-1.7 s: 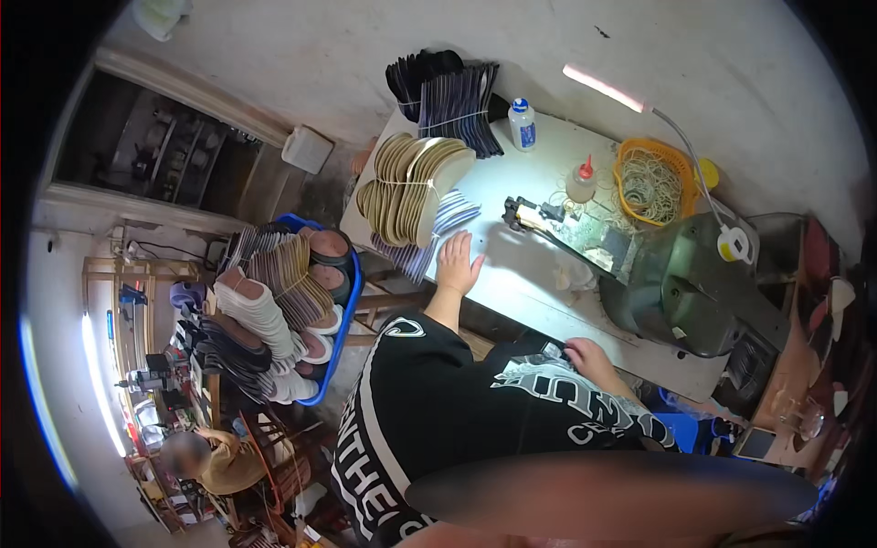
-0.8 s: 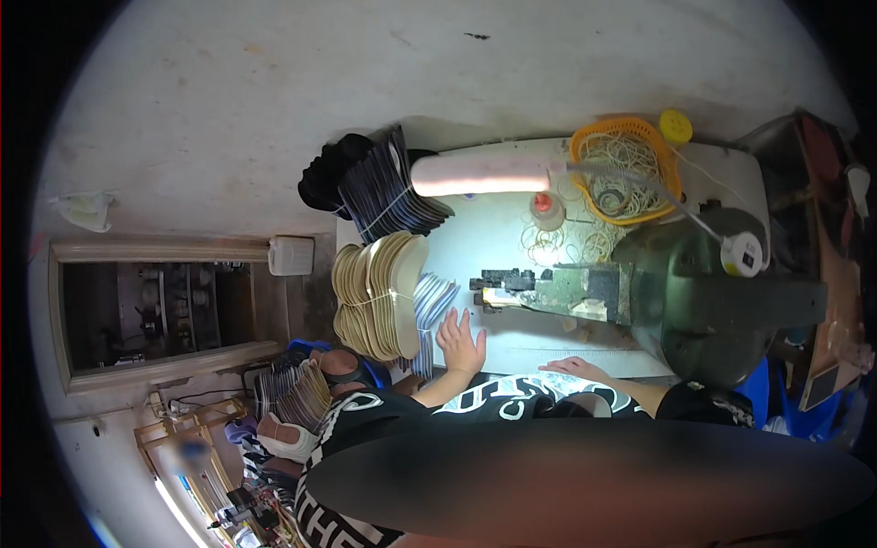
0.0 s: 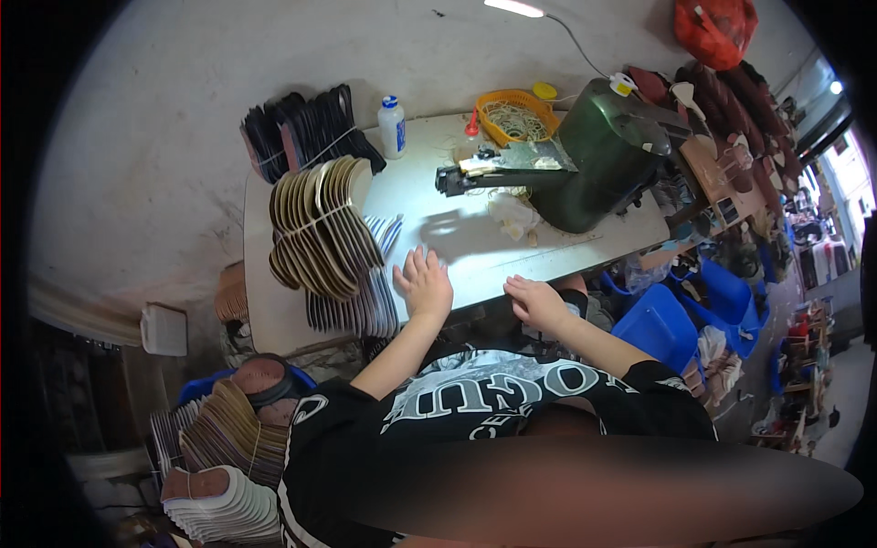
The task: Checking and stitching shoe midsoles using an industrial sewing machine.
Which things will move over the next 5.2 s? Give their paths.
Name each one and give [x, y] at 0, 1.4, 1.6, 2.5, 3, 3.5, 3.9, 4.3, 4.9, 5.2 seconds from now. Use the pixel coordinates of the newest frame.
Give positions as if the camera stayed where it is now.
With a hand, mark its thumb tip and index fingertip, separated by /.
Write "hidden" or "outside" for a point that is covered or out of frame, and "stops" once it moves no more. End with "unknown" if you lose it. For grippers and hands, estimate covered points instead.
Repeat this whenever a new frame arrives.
bundle of tan midsoles: [321, 225] [321, 225] [321, 225] [361, 287] [352, 273] [262, 235] [275, 258] [243, 264] stops
bundle of dark navy midsoles: [329, 134] [329, 134] [329, 134] [329, 134] [329, 134] [329, 134] [329, 134] [334, 156] [301, 151] [350, 273]
left hand: [445, 271]/[430, 255] [419, 266]/[419, 261] [292, 233]/[293, 235] [341, 325]/[307, 282] [349, 300]/[289, 275] [236, 233]/[226, 236] [246, 271]/[245, 282] [301, 194]/[274, 198] [292, 190]/[277, 193] [327, 279]/[306, 308]
right hand: [515, 308]/[506, 291] [428, 248]/[425, 246] [397, 219]/[393, 210] [395, 273]/[379, 263] [384, 275]/[370, 248] [285, 247]/[294, 210] [299, 217]/[316, 184] [333, 160]/[371, 146] [326, 169]/[349, 132] [377, 289]/[377, 239]

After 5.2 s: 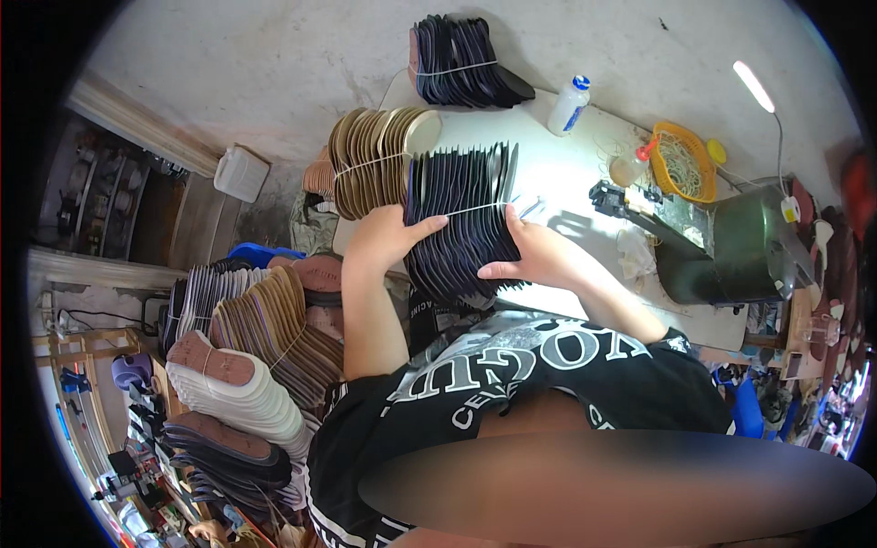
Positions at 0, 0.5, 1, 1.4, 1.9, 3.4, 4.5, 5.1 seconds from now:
bundle of tan midsoles: [380, 159] [380, 159] [380, 159] [380, 159] [380, 159] [447, 76] [467, 114] [467, 114]
bundle of dark navy midsoles: [462, 219] [469, 221] [469, 221] [469, 221] [469, 221] [469, 221] [444, 58] [453, 65]
bundle of black midsoles: [459, 64] [448, 62] [455, 73] [471, 96] [460, 89] [470, 130] stops
thin rubber band: [464, 228] [464, 228] [464, 228] [464, 228] [464, 228] [464, 228] [464, 228] [490, 227]
left hand: [439, 219]/[401, 232] [438, 93]/[408, 82] [449, 81]/[416, 89] [451, 83]/[426, 99] [420, 78]/[407, 87] [410, 63]/[409, 75] [403, 45]/[398, 51] [437, 204]/[428, 204]
right hand: [485, 257]/[507, 204] [458, 91]/[498, 65] [467, 81]/[490, 70] [477, 105]/[503, 109] [450, 146]/[446, 88] [450, 69]/[476, 67] [471, 68]/[491, 60] [516, 257]/[513, 245]

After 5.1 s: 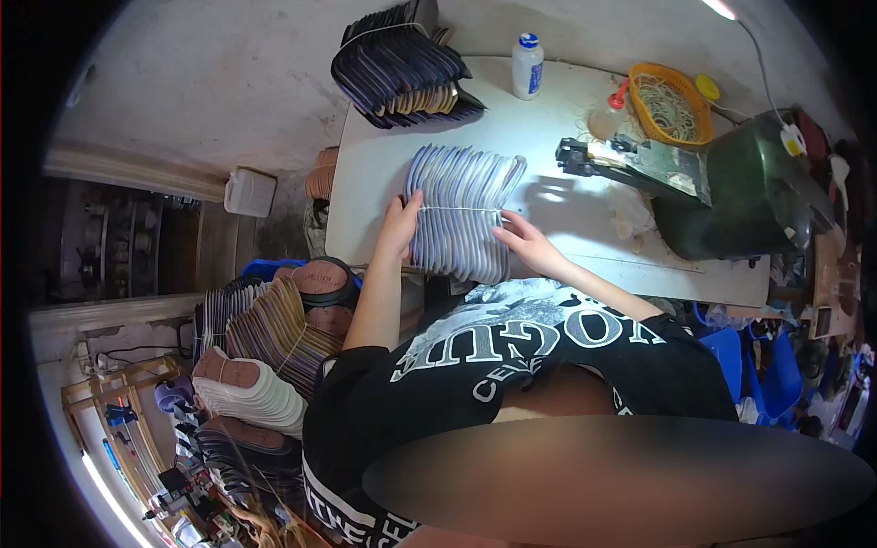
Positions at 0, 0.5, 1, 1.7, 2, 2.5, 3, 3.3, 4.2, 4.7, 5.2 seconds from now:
bundle of blue-and-white midsoles: [459, 212] [470, 189] [474, 189] [472, 204] [460, 200] [464, 192] [458, 184] stops
thin rubber band: [459, 208] [472, 191] [492, 201] [487, 277] hidden hidden hidden hidden hidden hidden hidden
pink midsole with white edging: hidden hidden hidden hidden hidden [513, 189] [513, 193] [502, 179] [577, 154] [569, 164] [588, 166]
left hand: [416, 192]/[412, 192] [420, 188]/[420, 170] [436, 166]/[417, 156] [529, 200]/[528, 185] [509, 198]/[506, 191] [500, 213]/[489, 173] [487, 204]/[476, 171] [451, 164]/[499, 169] [556, 99]/[568, 103] [560, 107]/[561, 104] [590, 112]/[588, 114]
right hand: [499, 233]/[498, 221] [511, 227]/[515, 194] [428, 235]/[444, 209] [506, 293]/[509, 289] [544, 252]/[545, 251] [507, 195]/[502, 189] [524, 215]/[524, 210] [531, 254]/[519, 230] [582, 189]/[597, 198] [598, 190]/[575, 201] [603, 209]/[579, 218]

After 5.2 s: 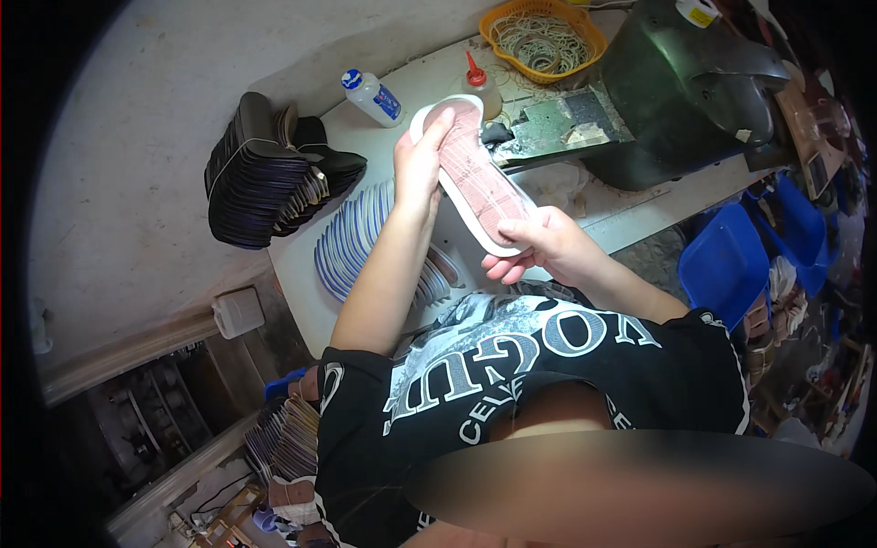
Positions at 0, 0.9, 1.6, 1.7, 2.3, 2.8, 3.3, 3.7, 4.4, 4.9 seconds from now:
pink midsole with white edging: [473, 178] [455, 162] [440, 166] [429, 166] [416, 214] [465, 232] [488, 197] [456, 174] [450, 163] [436, 172]
left hand: [448, 114]/[451, 112] [459, 162]/[442, 139] [452, 158]/[430, 150] [450, 158]/[428, 156] [459, 171]/[443, 184] [470, 161]/[460, 189] [464, 131]/[427, 168] [456, 153]/[455, 145] [457, 148]/[456, 134] [452, 151]/[430, 151]
right hand: [505, 226]/[489, 244] [484, 169]/[462, 181] [478, 165]/[456, 181] [478, 162]/[456, 179] [480, 158]/[462, 174] [477, 166]/[469, 177] [505, 226]/[494, 227] [473, 173]/[463, 188] [479, 169]/[459, 182] [483, 156]/[459, 169]

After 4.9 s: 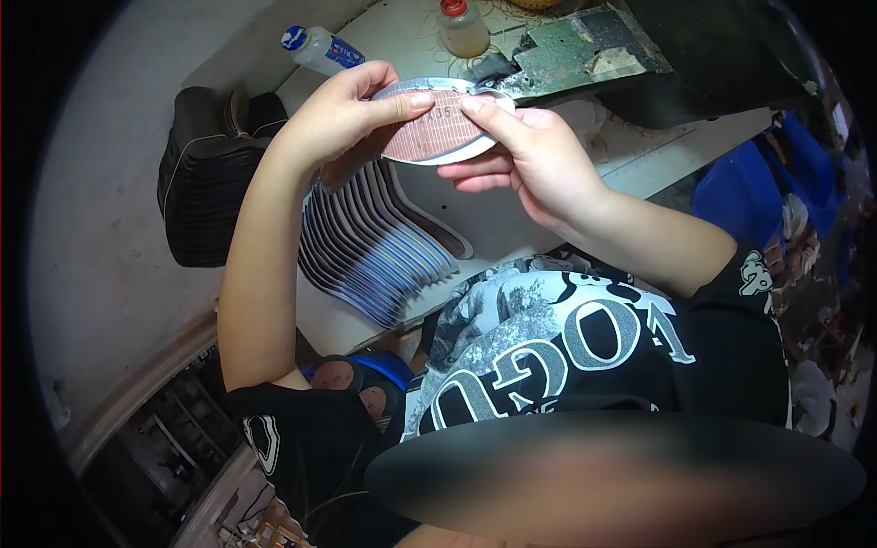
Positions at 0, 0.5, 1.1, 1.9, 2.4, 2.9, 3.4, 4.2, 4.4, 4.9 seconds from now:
bundle of blue-and-white midsoles: [371, 247] [371, 247] [371, 247] [371, 247] [371, 247] [371, 247] [371, 247] [348, 240] [333, 252] [333, 252]
pink midsole with white edging: [414, 130] [401, 132] [444, 169] [469, 138] [399, 165] [403, 196] [407, 195] [460, 197] stops
pink midsole with white edging: [423, 218] [423, 218] [423, 218] [423, 218] [423, 218] [423, 218] [423, 218] [416, 190] [390, 222] [432, 215]
left hand: [431, 100]/[403, 105] [405, 100]/[386, 115] [431, 92]/[423, 133] [431, 81]/[416, 123] [336, 107]/[356, 90] [331, 176]/[366, 162] [367, 181]/[391, 158] [395, 201]/[369, 182] [341, 226]/[343, 196] [366, 190]/[372, 151]
right hand: [475, 99]/[445, 122] [458, 90]/[436, 112] [444, 93]/[440, 111] [511, 183]/[504, 194] [457, 252]/[444, 232] [500, 189]/[462, 168] [498, 217]/[486, 206] [455, 228]/[454, 212] [478, 263]/[464, 246] [482, 212]/[461, 217]

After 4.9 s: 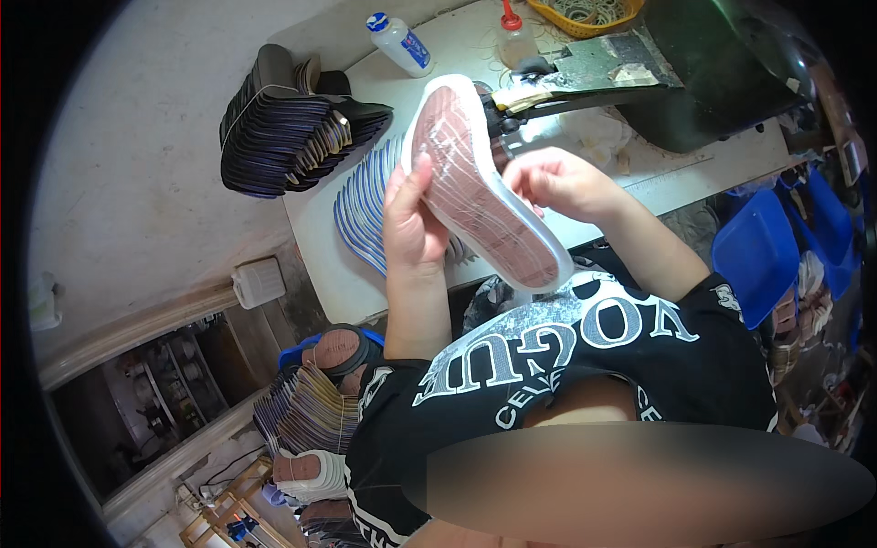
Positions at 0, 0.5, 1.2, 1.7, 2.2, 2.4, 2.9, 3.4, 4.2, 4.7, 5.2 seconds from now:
pink midsole with white edging: [478, 185] [481, 168] [494, 138] [505, 114] [485, 93] [489, 101] [467, 106] [434, 144] [518, 152] [498, 128] [504, 123]
left hand: [423, 160]/[432, 134] [468, 159]/[452, 129] [455, 86]/[456, 77] [469, 59]/[475, 62] [463, 45]/[444, 36] [488, 94]/[491, 69] [485, 97]/[471, 95] [486, 107]/[475, 121] [502, 83]/[468, 125] [499, 103]/[492, 101] [500, 89]/[475, 82]
right hand: [520, 196]/[500, 201] [513, 184]/[515, 196] [529, 130]/[520, 154] [532, 159]/[511, 177] [515, 120]/[481, 140] [512, 119]/[480, 139] [513, 112]/[484, 133] [516, 96]/[495, 118] [540, 196]/[524, 191] [516, 127]/[499, 145] [515, 156]/[495, 171]

